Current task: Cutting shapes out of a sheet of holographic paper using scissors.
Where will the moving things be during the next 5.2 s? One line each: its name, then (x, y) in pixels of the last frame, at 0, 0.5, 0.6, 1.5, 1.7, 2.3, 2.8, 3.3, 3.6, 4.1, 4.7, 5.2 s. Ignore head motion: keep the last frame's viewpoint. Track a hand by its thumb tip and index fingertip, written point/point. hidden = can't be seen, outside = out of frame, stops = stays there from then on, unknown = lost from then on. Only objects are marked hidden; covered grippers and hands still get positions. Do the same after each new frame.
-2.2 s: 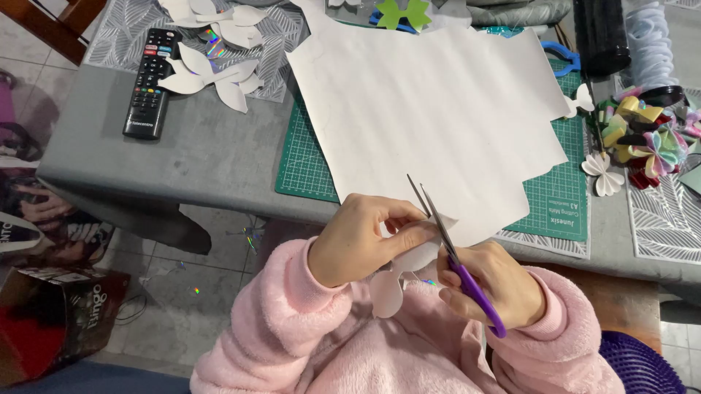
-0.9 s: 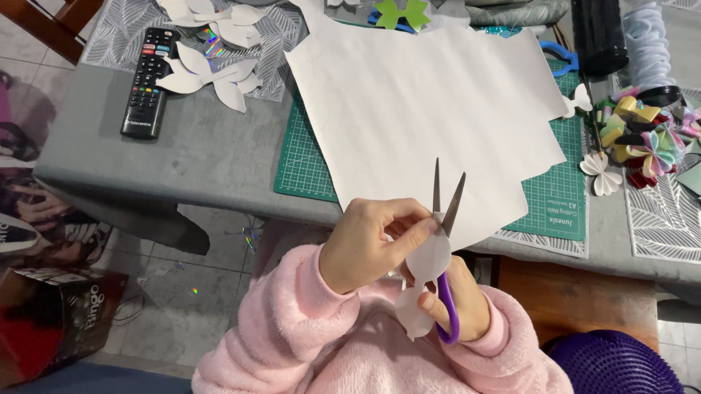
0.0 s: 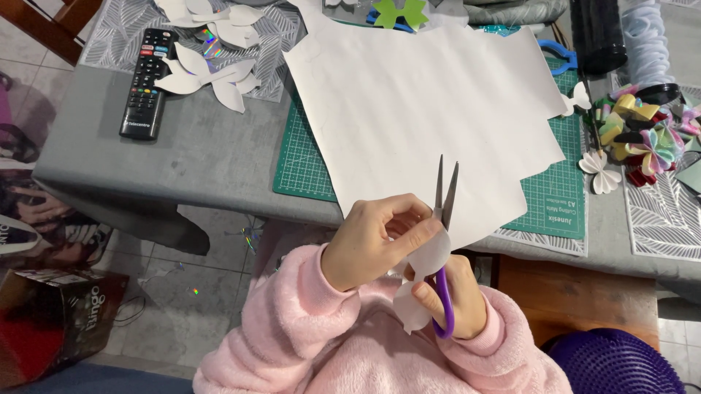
purple-handled scissors: (441, 246) (442, 252) (443, 252) (490, 212) (465, 205) (431, 235) (476, 260) (492, 242) (496, 233) (526, 211) outside (650, 198)
large white-backed paper sheet: (425, 125) (425, 125) (425, 125) (425, 125) (425, 125) (425, 125) (425, 125) (425, 125) (425, 125) (429, 131) (508, 142) (481, 192)
white two-lobed paper cutout: (422, 276) (401, 243) (400, 242) (345, 227) (335, 229) (229, 158) (200, 115) (213, 142) stops
thin holographic paper scrap strip: hidden hidden hidden (417, 200) (426, 196) (372, 268) (355, 297) stops
left hand: (437, 226)/(435, 228) (415, 228)/(412, 218) (415, 229)/(412, 219) (360, 202)/(358, 191) (322, 205)/(322, 189) (191, 155)/(184, 141) (171, 119)/(142, 101) (153, 122)/(133, 114) (273, 98)/(262, 82) (316, 66)/(301, 60) (360, 192)/(353, 163) (380, 253)/(379, 235)
right hand: (417, 289)/(411, 279) (449, 311)/(449, 287) (453, 312)/(450, 288) (450, 233)/(471, 234) (440, 208)/(449, 193) (409, 269)/(413, 257) (446, 282)/(461, 279) (463, 257)/(469, 257) (466, 248)/(470, 247) (480, 222)/(492, 208) (656, 224)/(675, 216) (614, 217)/(618, 200)

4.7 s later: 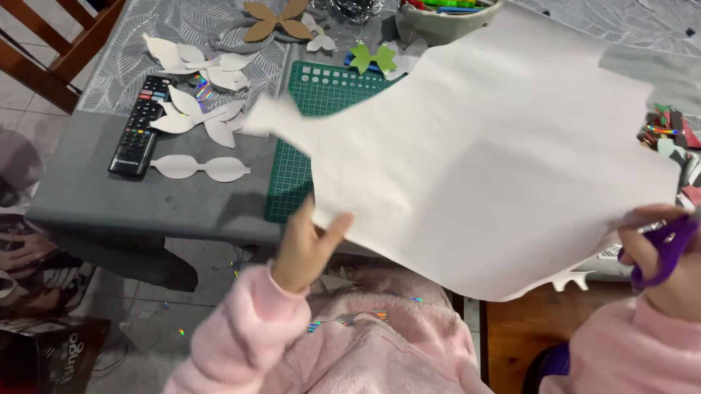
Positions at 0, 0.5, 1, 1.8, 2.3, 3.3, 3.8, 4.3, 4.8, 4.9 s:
purple-handled scissors: (674, 239) (619, 208) (570, 353) outside (485, 384) (489, 372) (500, 376) (490, 372) stops
large white-backed paper sheet: (482, 164) (465, 210) (463, 222) (458, 232) (464, 236) (469, 244) stops
left hand: (348, 216)/(341, 190) (372, 274)/(371, 256) (428, 338)/(430, 325) (469, 322)/(464, 320) (472, 326)/(470, 329) (489, 336)/(484, 351) (478, 340)/(480, 337) (483, 342)/(479, 361) stops
right hand: (626, 232)/(643, 224) (589, 228)/(592, 212) (536, 360)/(543, 357) outside outside (474, 389)/(464, 390) outside (480, 391)/(467, 393) stops

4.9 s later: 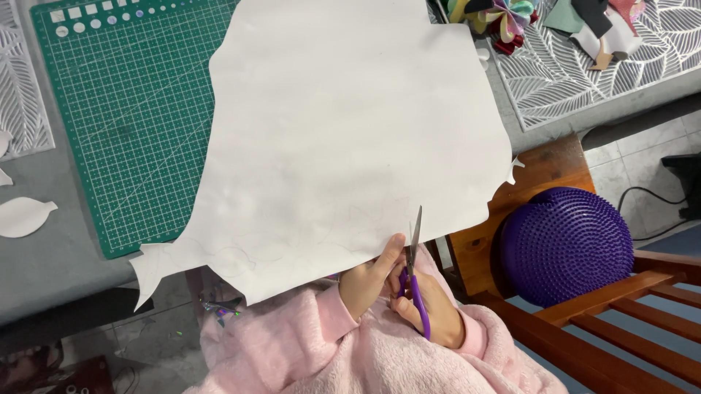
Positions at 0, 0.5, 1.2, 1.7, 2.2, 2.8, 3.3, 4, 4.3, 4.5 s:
left hand: (399, 239)/(403, 253) (402, 241)/(405, 255) (394, 246)/(401, 272) (394, 243)/(403, 259) (396, 244)/(399, 245) (398, 244)/(401, 254) (397, 244)/(402, 247) stops
right hand: (398, 303)/(398, 295) (397, 300)/(398, 294) (401, 303)/(397, 295) (401, 304)/(395, 295) (403, 304)/(396, 295) (403, 300)/(395, 294) (403, 301)/(407, 300) (408, 301)/(414, 299) (407, 302)/(417, 300) (408, 304)/(420, 302)

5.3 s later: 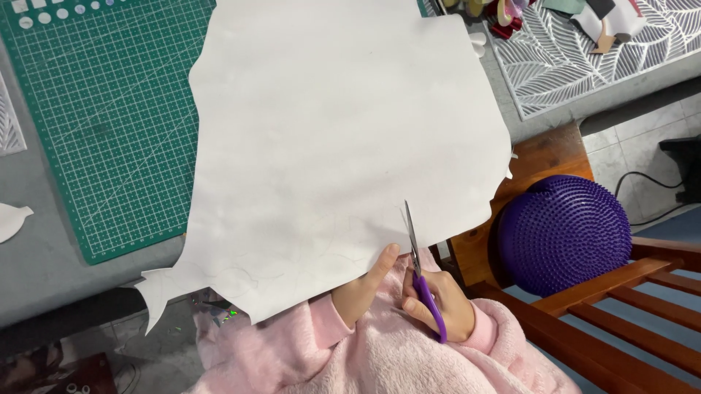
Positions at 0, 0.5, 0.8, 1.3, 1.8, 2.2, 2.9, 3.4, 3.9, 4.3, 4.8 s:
purple-handled scissors: (417, 271) (423, 267) (427, 265) (434, 272) (426, 261) (431, 258) (433, 254) (432, 254) (432, 255) (432, 255) (439, 271)
large white-backed paper sheet: (341, 146) (346, 138) (352, 136) (346, 143) (302, 166) (297, 173) (288, 171) (288, 171) (288, 172) (290, 173) (306, 175)
left hand: (393, 249)/(392, 240) (360, 303)/(361, 288) (171, 290)/(188, 238) (252, 183)/(244, 169) (241, 265)/(235, 249) (276, 294)/(266, 266) (277, 297)/(264, 270) (277, 298)/(265, 272) (277, 300)/(264, 272) (277, 301)/(260, 270) (257, 297)/(242, 265)
right hand: (403, 304)/(419, 302) (408, 298)/(421, 297) (412, 297)/(424, 294) (419, 310)/(429, 301) (413, 299)/(411, 291) (425, 292)/(413, 288) (421, 285)/(393, 232) (418, 281)/(396, 231) (413, 279)/(388, 263) (411, 277)/(391, 265) (422, 307)/(424, 304)

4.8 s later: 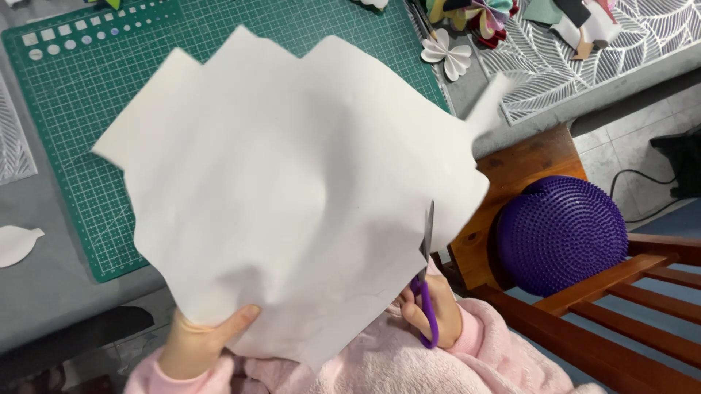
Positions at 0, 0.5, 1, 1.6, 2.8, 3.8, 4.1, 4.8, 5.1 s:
purple-handled scissors: (423, 274) (397, 288) (386, 292) (387, 289) (401, 300) (418, 296) (412, 294) (415, 291) (416, 290)
large white-backed paper sheet: (296, 188) (295, 168) (282, 171) (290, 184) (297, 199) (301, 202) stops
left hand: (252, 309)/(236, 278) (177, 231)/(131, 172) (366, 330)/(369, 323) (346, 280)/(356, 284) (357, 283)/(371, 284) (367, 284)/(385, 284) (371, 285)/(390, 295) (371, 286)/(389, 288) (371, 286)/(390, 289)
right hand: (407, 308)/(411, 307) (389, 333)/(409, 319) (383, 337)/(403, 325) (403, 325)/(413, 316) (404, 341)/(425, 334) (427, 337)/(457, 326) (424, 335)/(449, 318) (428, 335)/(452, 314) (429, 336)/(455, 312)

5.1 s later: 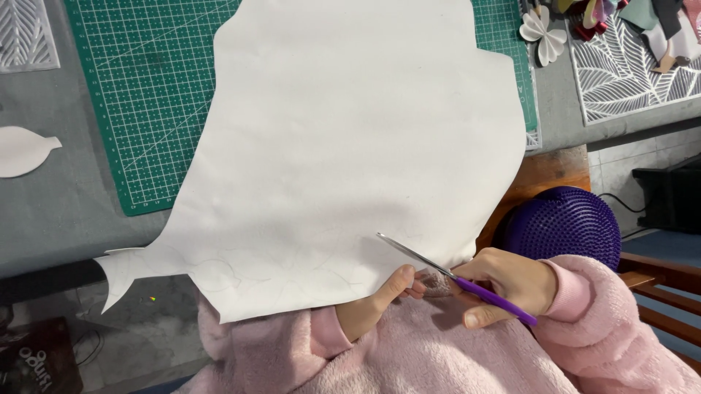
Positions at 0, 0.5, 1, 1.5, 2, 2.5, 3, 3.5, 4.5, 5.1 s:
purple-handled scissors: (452, 277) (453, 275) (439, 270) (440, 261) (461, 258) (456, 259) (474, 252) (426, 263) (443, 265) (449, 262)
large white-backed paper sheet: (350, 159) (351, 157) (359, 148) (363, 136) (369, 136) (366, 138) (360, 140) (354, 146) (361, 145) (361, 148)
left hand: (408, 264)/(418, 269) (408, 264)/(414, 259) (398, 264)/(403, 268) (388, 257)/(397, 255) (389, 258)/(386, 245) (401, 257)/(414, 256) (409, 259)/(413, 262) (402, 264)/(410, 271) (410, 267)/(416, 265) (408, 271)/(413, 268)
right hand: (467, 328)/(486, 306) (468, 326)/(485, 306) (435, 317)/(445, 308) (439, 307)/(421, 302) (485, 305)/(482, 289) (450, 295)/(426, 288) (241, 325)/(257, 313) (363, 244)/(357, 251) (431, 285)/(418, 296) (442, 283)/(421, 287)

